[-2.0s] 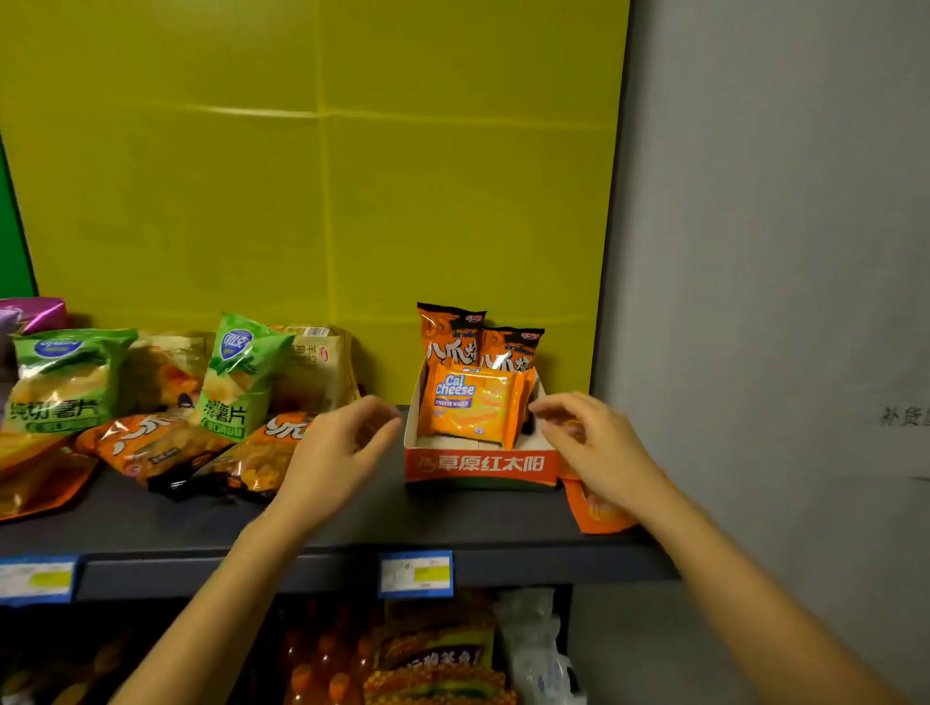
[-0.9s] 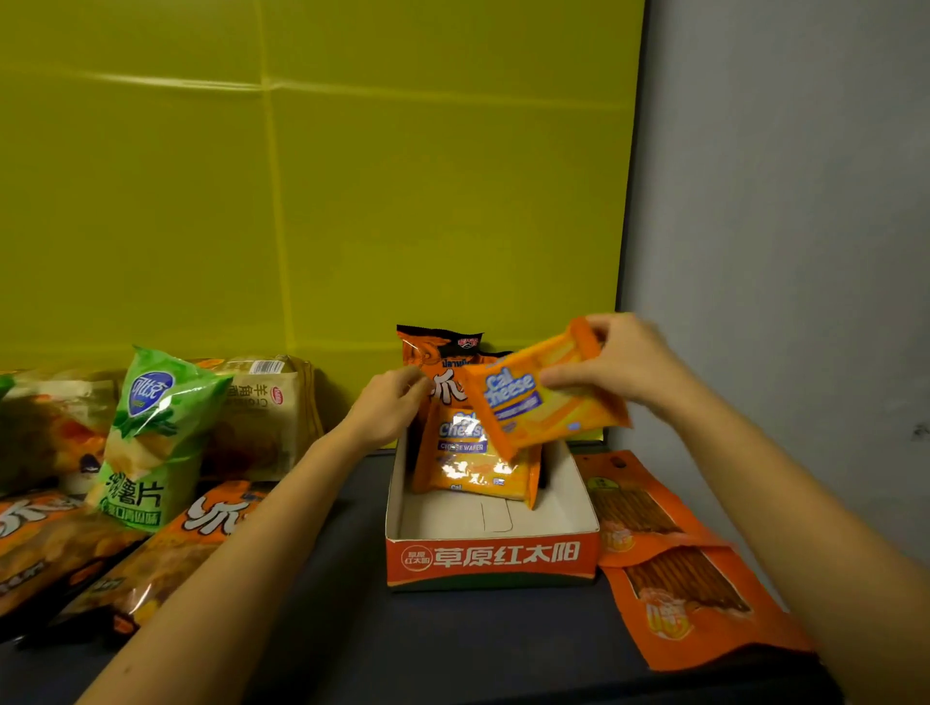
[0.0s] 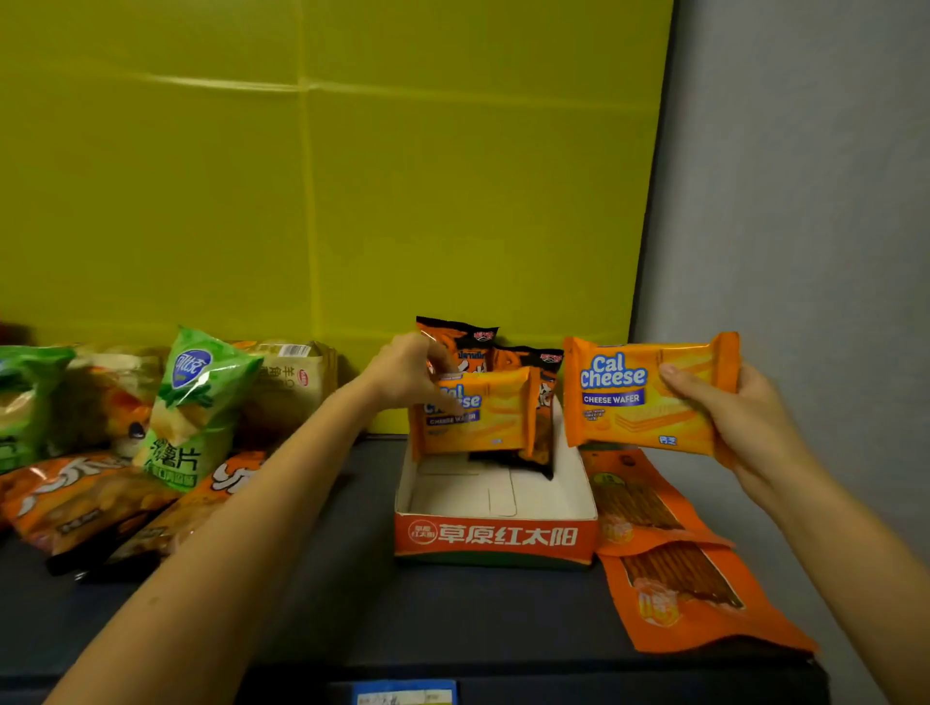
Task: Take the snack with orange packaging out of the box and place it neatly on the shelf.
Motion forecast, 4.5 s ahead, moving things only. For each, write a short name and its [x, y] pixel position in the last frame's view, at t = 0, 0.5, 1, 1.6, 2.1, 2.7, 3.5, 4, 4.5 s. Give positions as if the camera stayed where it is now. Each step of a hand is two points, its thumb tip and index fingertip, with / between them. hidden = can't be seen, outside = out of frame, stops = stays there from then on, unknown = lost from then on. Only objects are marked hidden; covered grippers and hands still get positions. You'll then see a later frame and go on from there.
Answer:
orange Cal Cheese wafer pack: [650, 395] [438, 362] outside outside outside outside outside outside outside
orange Cal Cheese wafer pack: [474, 413] [135, 365] outside hidden outside outside outside outside outside
left hand: [463, 408]/[453, 379] [117, 320]/[91, 310] outside unknown
right hand: [663, 357]/[661, 349] [449, 328]/[446, 324] outside outside outside outside outside unknown

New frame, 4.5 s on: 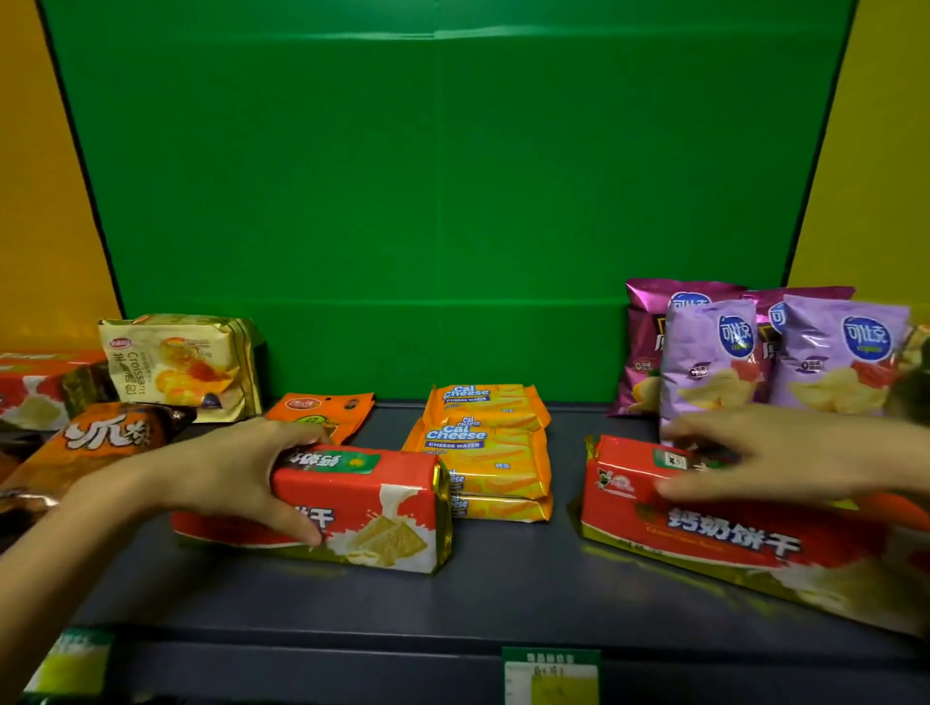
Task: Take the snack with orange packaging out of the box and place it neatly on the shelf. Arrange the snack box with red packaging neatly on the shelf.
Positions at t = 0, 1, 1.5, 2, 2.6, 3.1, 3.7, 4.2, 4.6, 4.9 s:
long red biscuit pack: [312, 504] outside outside outside outside outside outside outside stops
long red biscuit pack: [756, 531] [464, 365] outside outside outside outside outside outside stops
orange and black snack bag: [90, 451] [90, 451] [90, 451] [90, 451] [90, 451] [90, 451] [90, 451] [87, 444] [85, 439] [56, 450]
left hand: [323, 549]/[343, 461] outside outside outside outside outside outside outside outside outside
right hand: [658, 488]/[642, 446] [447, 407]/[457, 321] outside/[27, 366] outside outside outside outside outside [47, 419]/[163, 420] [18, 451]/[111, 482]

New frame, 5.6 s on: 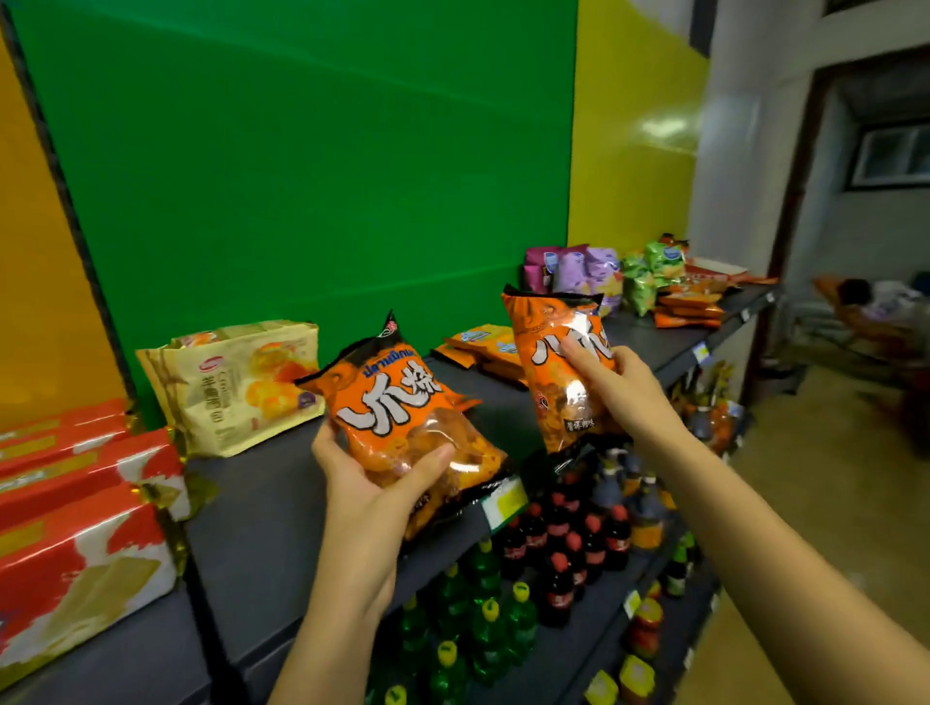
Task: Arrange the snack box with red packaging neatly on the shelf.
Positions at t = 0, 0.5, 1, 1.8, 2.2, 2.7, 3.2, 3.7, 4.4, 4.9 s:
orange and black snack bag: [407, 429] [650, 366] [769, 340] [779, 282] [780, 264] [749, 234] [708, 239] [691, 260] stops
orange and black snack bag: [567, 371] [829, 379] [929, 364] [858, 295] [848, 265] [797, 235] [753, 227] [731, 250] [725, 252] [724, 253]
left hand: [458, 454]/[356, 385] [705, 390]/[613, 339] [805, 355]/[738, 321] [807, 288]/[762, 268] [803, 270]/[769, 253] [759, 234]/[745, 228] [720, 239]/[702, 232] [702, 257]/[688, 251] stops
right hand: [565, 338]/[574, 355] [830, 350]/[833, 370] [926, 340]/outside [856, 280]/[854, 293] [845, 257]/[837, 262] [793, 229]/[781, 231] [744, 224]/[729, 227] [716, 249]/[704, 253] [704, 252]/[697, 247] [703, 257]/[692, 255]

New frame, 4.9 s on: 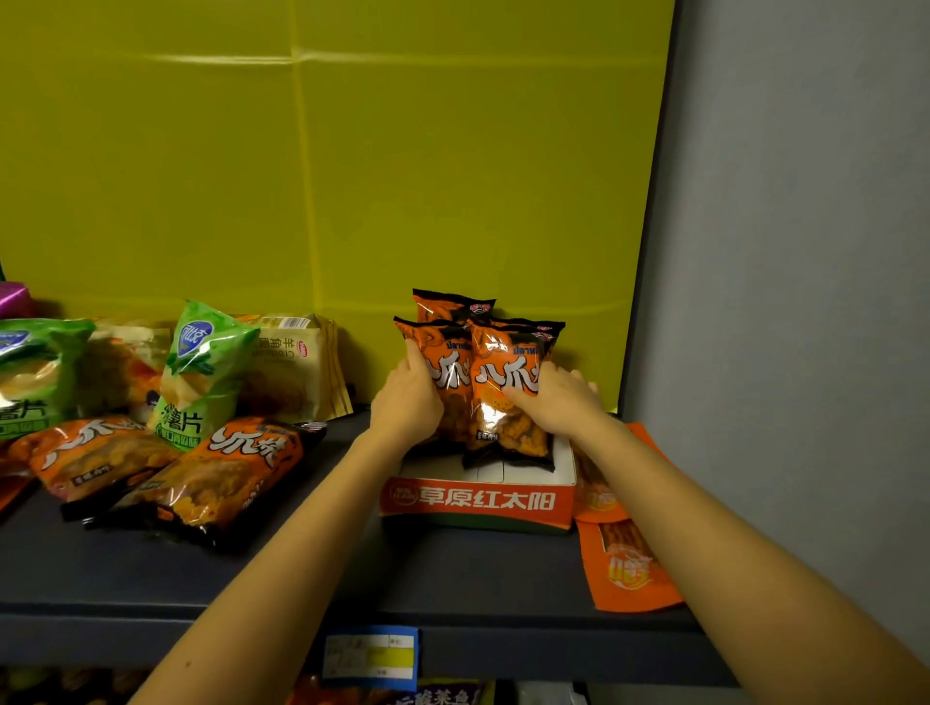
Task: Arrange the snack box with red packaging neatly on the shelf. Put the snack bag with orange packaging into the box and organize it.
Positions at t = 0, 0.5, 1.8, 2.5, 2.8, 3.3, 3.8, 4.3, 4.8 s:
flat orange spicy strip packet: [629, 561] [629, 561] [662, 552] hidden hidden hidden outside outside outside
flat orange spicy strip packet: [610, 480] [610, 480] [778, 401] outside outside outside outside outside outside
left hand: [429, 384]/[412, 338] [508, 413]/[499, 419] [585, 509]/[586, 502] unknown
right hand: [502, 383]/[538, 368] [645, 409]/[663, 408] [835, 380]/[815, 402] outside outside outside outside outside outside

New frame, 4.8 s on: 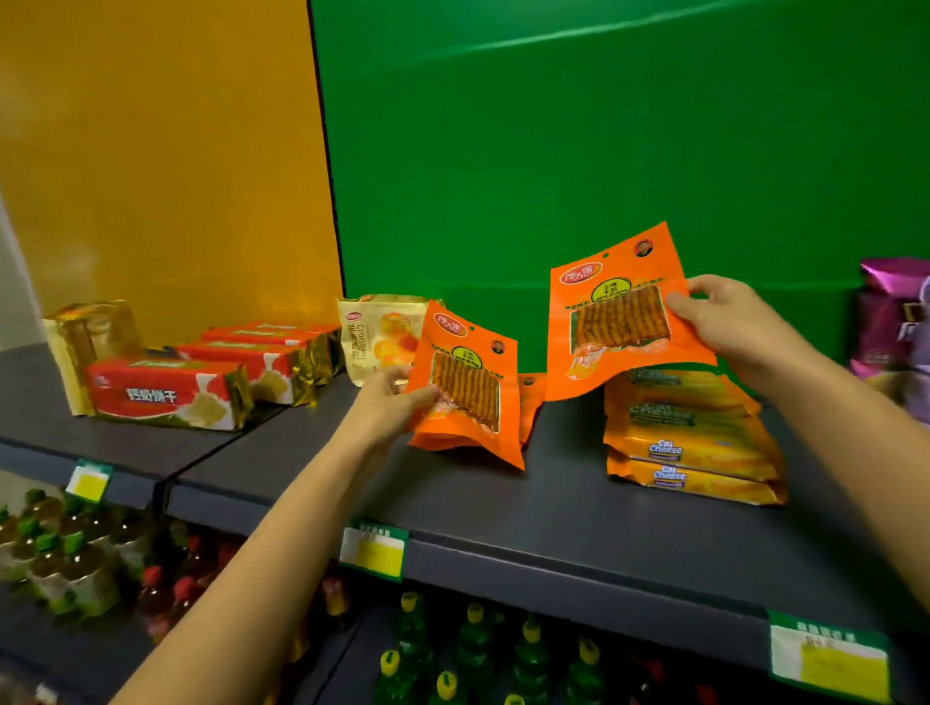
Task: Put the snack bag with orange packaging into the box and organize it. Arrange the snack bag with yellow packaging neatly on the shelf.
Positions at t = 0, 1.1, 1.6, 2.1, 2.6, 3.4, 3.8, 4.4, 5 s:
flat orange spicy strip packet: [465, 387] [462, 428] [466, 430] hidden hidden hidden hidden hidden hidden
flat orange spicy strip packet: [620, 315] [497, 404] [507, 403] stops
yellow croissant bag: [92, 349] [92, 349] [92, 349] [92, 349] [92, 349] [77, 350] [145, 328] [315, 272] outside
yellow croissant bag: [385, 339] [385, 339] [385, 339] [395, 341] [398, 335] [312, 316] [344, 310] [736, 390] hidden
left hand: [437, 389]/[434, 374] [457, 389]/[464, 382] [423, 370]/[433, 364] [202, 338]/[210, 346] [35, 336]/[6, 327] [80, 329]/[34, 324] unknown
right hand: [663, 295]/[661, 303] [504, 381]/[526, 392] [464, 352]/[498, 337] [365, 329]/[404, 295] [350, 326]/[404, 295] [240, 305]/[341, 282] [290, 303]/[370, 271] [683, 390]/[865, 333] unknown

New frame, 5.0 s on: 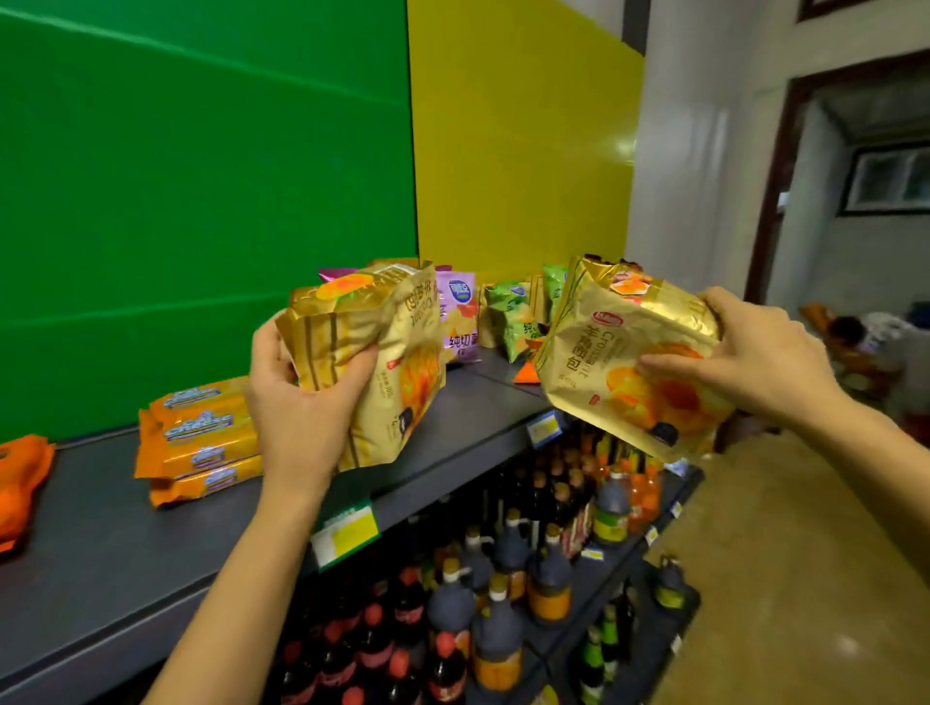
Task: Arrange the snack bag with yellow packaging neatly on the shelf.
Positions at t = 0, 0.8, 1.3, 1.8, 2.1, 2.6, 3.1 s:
yellow croissant bag: [366, 360] [517, 299] [452, 342] [376, 347] [377, 335] stops
yellow croissant bag: [636, 358] [692, 288] [592, 264] [506, 357] [506, 364] stops
left hand: [373, 351]/[327, 318] [544, 281]/[530, 262] [497, 316]/[492, 301] [438, 340]/[434, 332] [451, 310]/[435, 302] [604, 337]/[597, 352] [616, 337]/[593, 360]
right hand: [635, 356]/[677, 313] [693, 287]/[716, 268] [605, 265]/[599, 240] [529, 340]/[492, 302] [526, 338]/[488, 295] [588, 329]/[599, 341] [594, 333]/[607, 337]

